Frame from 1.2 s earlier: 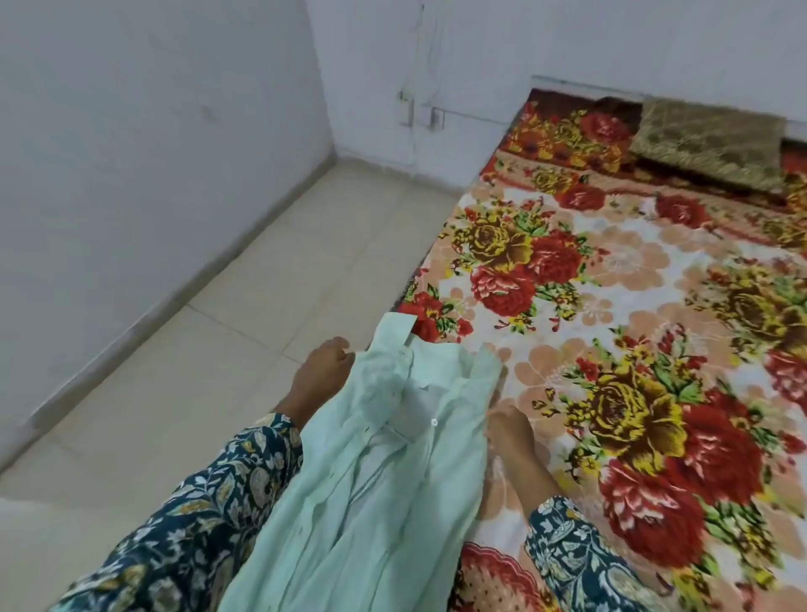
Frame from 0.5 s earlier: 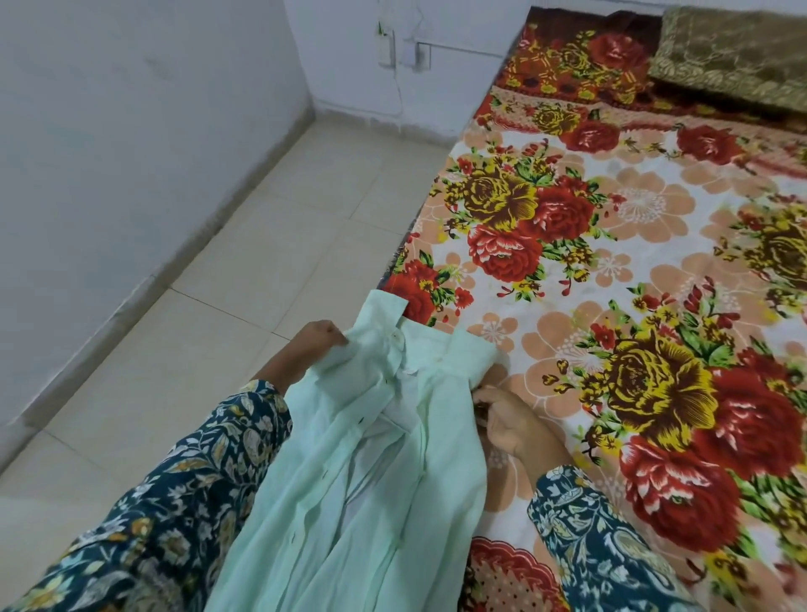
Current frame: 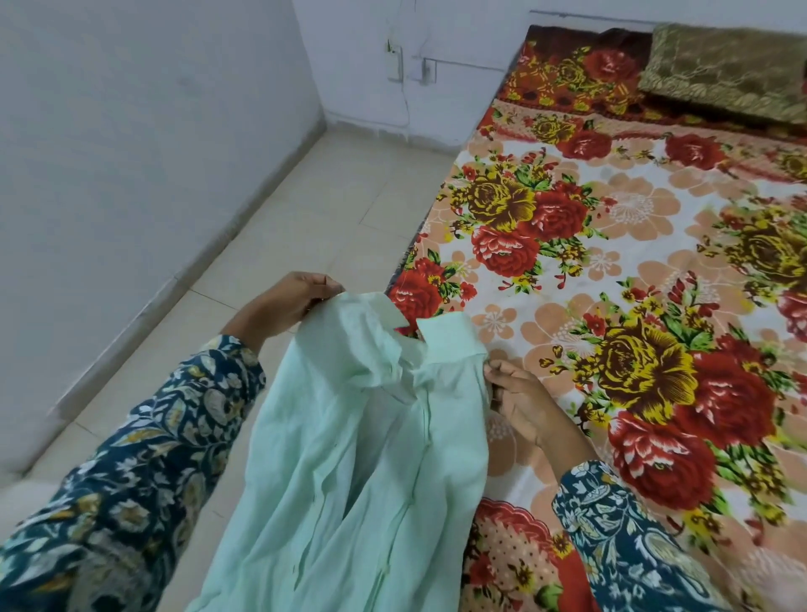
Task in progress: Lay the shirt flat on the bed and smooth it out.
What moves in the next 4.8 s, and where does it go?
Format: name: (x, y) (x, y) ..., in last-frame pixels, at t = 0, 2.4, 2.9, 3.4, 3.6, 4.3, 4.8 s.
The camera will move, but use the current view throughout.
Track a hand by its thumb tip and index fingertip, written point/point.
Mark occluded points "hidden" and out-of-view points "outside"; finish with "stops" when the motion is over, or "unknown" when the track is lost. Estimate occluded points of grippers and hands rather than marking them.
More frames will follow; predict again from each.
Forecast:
mint green button-up shirt: (363, 492) hidden outside outside (743, 600) (738, 598) outside

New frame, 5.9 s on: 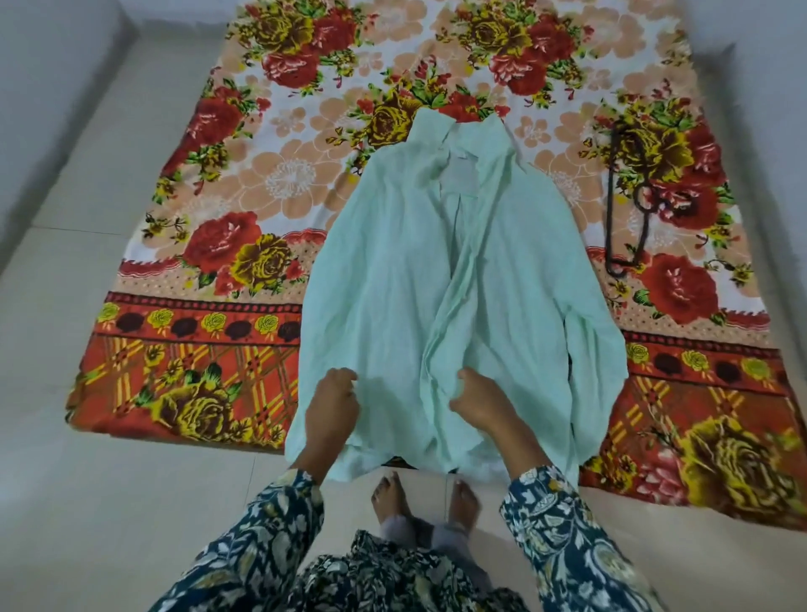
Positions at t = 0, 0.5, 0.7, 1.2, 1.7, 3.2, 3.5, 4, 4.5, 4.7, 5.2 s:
mint green button-up shirt: (448, 297) (445, 295) (441, 293) (435, 294) (431, 292) (458, 299) (459, 300) (481, 309) (464, 309) (461, 307) (477, 314)
left hand: (343, 395)/(353, 377) (301, 383)/(305, 399) (280, 416)/(284, 416) (109, 332)/(114, 321) (351, 363)/(350, 346) (439, 447)/(440, 425) (468, 436)/(458, 442) (520, 508)/(535, 502) (417, 466)/(423, 435) (417, 456)/(430, 436) (484, 438)/(485, 436)
right hand: (451, 400)/(456, 379) (438, 389)/(439, 397) (433, 380)/(433, 389) (434, 377)/(430, 386) (490, 379)/(476, 377) (641, 459)/(636, 447) (579, 468)/(585, 433) (692, 482)/(693, 467) (608, 445)/(615, 437) (658, 463)/(667, 456) (528, 426)/(527, 453)

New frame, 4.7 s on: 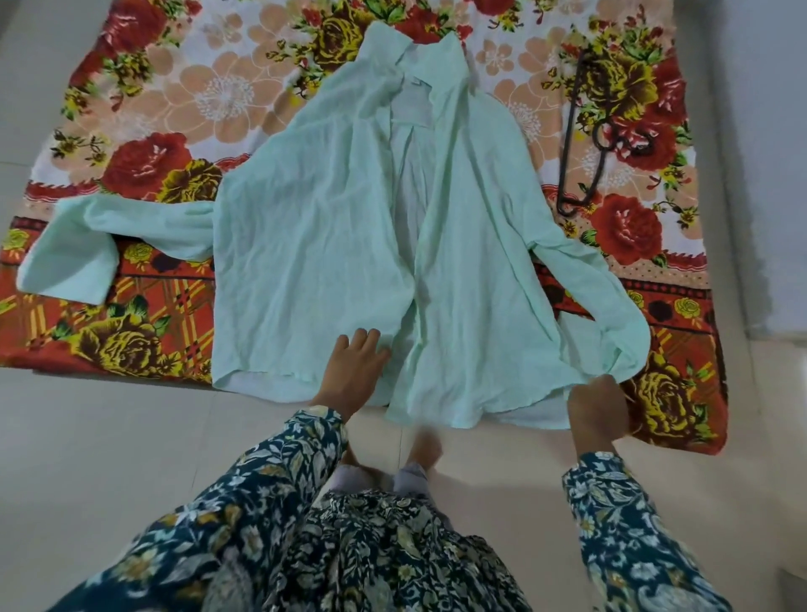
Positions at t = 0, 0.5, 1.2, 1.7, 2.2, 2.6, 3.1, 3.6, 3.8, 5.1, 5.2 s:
mint green button-up shirt: (403, 240) (411, 241) (392, 247) (380, 250) (384, 242) (380, 245) (387, 243) (391, 243) (393, 243) (400, 226) (400, 226)
left hand: (353, 388)/(368, 369) (413, 367)/(413, 365) (248, 386)/(256, 369) (196, 371)/(198, 364) (206, 371)/(208, 365) (185, 367)/(183, 361) (181, 376)/(184, 364) (175, 384)/(184, 371) (189, 378)/(196, 368) (286, 160)/(298, 166) (289, 127)/(301, 136)
right hand: (584, 395)/(594, 390) (460, 357)/(456, 382) (382, 347)/(383, 349) (375, 316)/(379, 305) (365, 305)/(368, 317) (379, 306)/(375, 300) (416, 336)/(418, 339) (416, 383)/(414, 380) (392, 364)/(404, 374) (431, 176)/(423, 172) (430, 149)/(422, 143)

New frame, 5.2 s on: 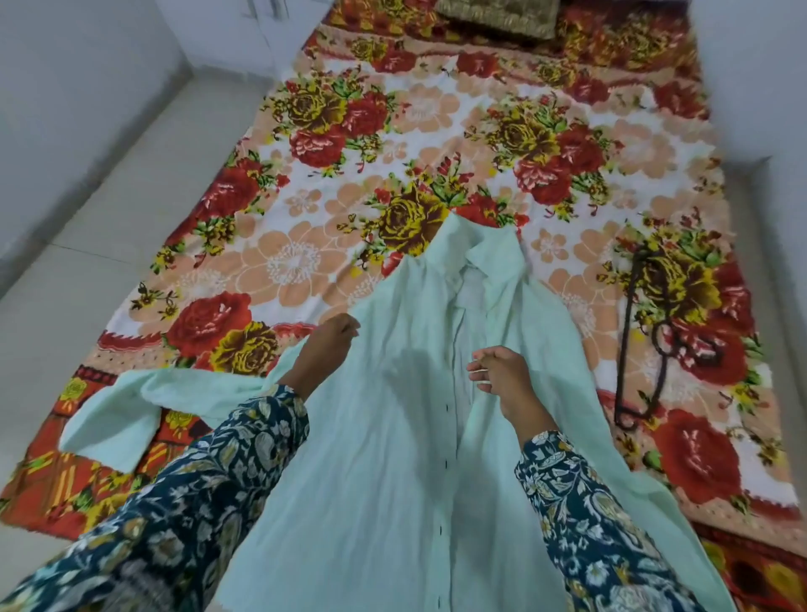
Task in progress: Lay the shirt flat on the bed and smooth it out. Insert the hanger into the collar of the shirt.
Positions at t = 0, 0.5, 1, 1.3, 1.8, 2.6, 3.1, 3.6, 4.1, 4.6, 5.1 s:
mint green button-up shirt: (441, 435) (440, 380) (437, 380) (437, 372) (433, 363) (434, 370) (453, 374) (460, 374) (456, 375) stops
black plastic hanger: (646, 336) (646, 336) (646, 336) (646, 336) (646, 336) (646, 336) (646, 336) (646, 336) (646, 336) (647, 332) (595, 273)
left hand: (345, 327)/(355, 332) (354, 294)/(358, 300) (364, 276)/(359, 289) (347, 263)/(340, 258) (318, 248)/(318, 245) (412, 248)/(413, 248) (503, 265)/(514, 261) (490, 263)/(489, 262) (525, 274)/(525, 272) (564, 278)/(568, 282) (448, 275)/(438, 266)
right hand: (481, 360)/(474, 358) (427, 257)/(413, 247) (423, 250)/(410, 241) (426, 244)/(419, 244) (424, 238)/(415, 238) (486, 259)/(478, 255) (550, 304)/(558, 302) (602, 290)/(595, 294) (611, 303)/(608, 302) (662, 349)/(677, 355) (624, 283)/(615, 275)

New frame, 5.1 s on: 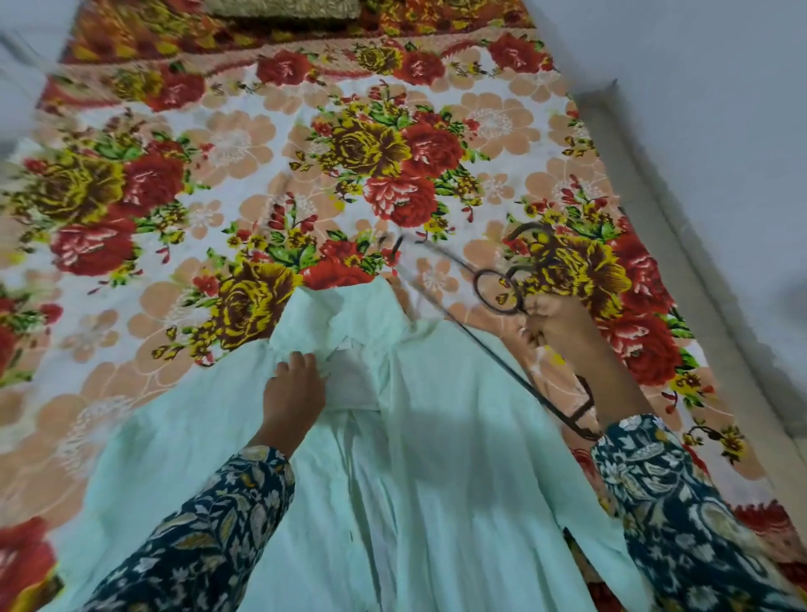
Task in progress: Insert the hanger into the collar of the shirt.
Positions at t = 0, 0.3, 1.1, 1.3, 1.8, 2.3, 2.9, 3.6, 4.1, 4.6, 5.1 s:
mint green button-up shirt: (359, 524) (364, 528) (356, 515) (360, 508) (362, 501) (362, 491) (359, 477) (355, 472) (360, 474) (362, 472) (364, 489)
black plastic hanger: (492, 315) (456, 375) (348, 359) (343, 351) (320, 335) (340, 346) (332, 343) stops
left hand: (318, 375)/(302, 364) (302, 373)/(294, 378) (341, 331)/(346, 303) (343, 318)/(346, 307) (329, 305)/(329, 299) (349, 314)/(350, 310) (293, 290)/(290, 297) (284, 299)/(283, 286) (264, 345)/(258, 320) (246, 334)/(242, 341) (210, 350)/(206, 347)
right hand: (527, 325)/(514, 320) (494, 363)/(479, 365) (367, 330)/(354, 328) (397, 337)/(392, 328) (424, 325)/(418, 323) (393, 318)/(389, 315) (389, 288)/(399, 296) (351, 274)/(359, 269) (346, 311)/(348, 299) (365, 292)/(376, 292) (405, 320)/(399, 313)

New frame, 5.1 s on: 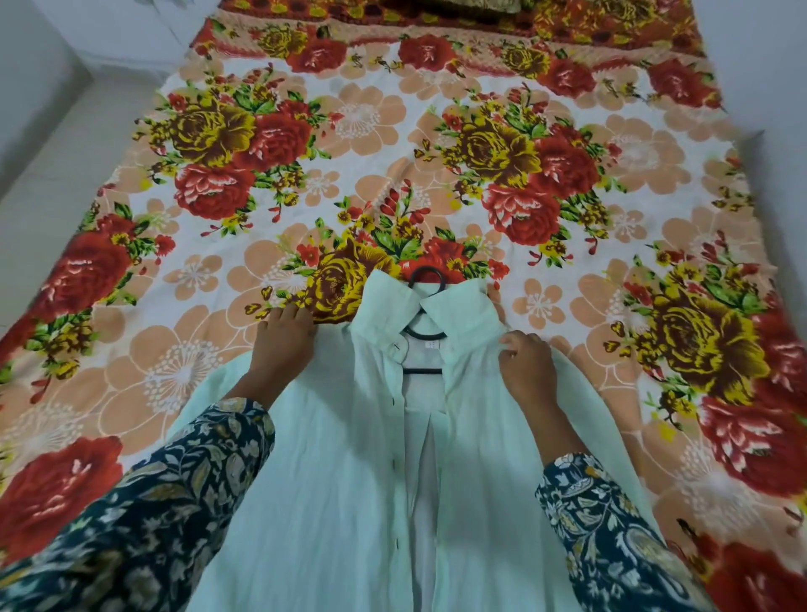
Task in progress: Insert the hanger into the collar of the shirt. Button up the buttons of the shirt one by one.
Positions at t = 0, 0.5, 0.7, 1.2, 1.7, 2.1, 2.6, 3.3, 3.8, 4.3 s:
mint green button-up shirt: (414, 511) (411, 543) (411, 543) (415, 555) (407, 560) (407, 575) (408, 577) (410, 572) (409, 551) (408, 558)
left hand: (308, 327)/(303, 323) (400, 557)/(405, 547) outside outside outside outside outside outside outside outside
right hand: (511, 352)/(502, 341) (459, 534)/(459, 548) outside outside outside outside outside outside outside outside

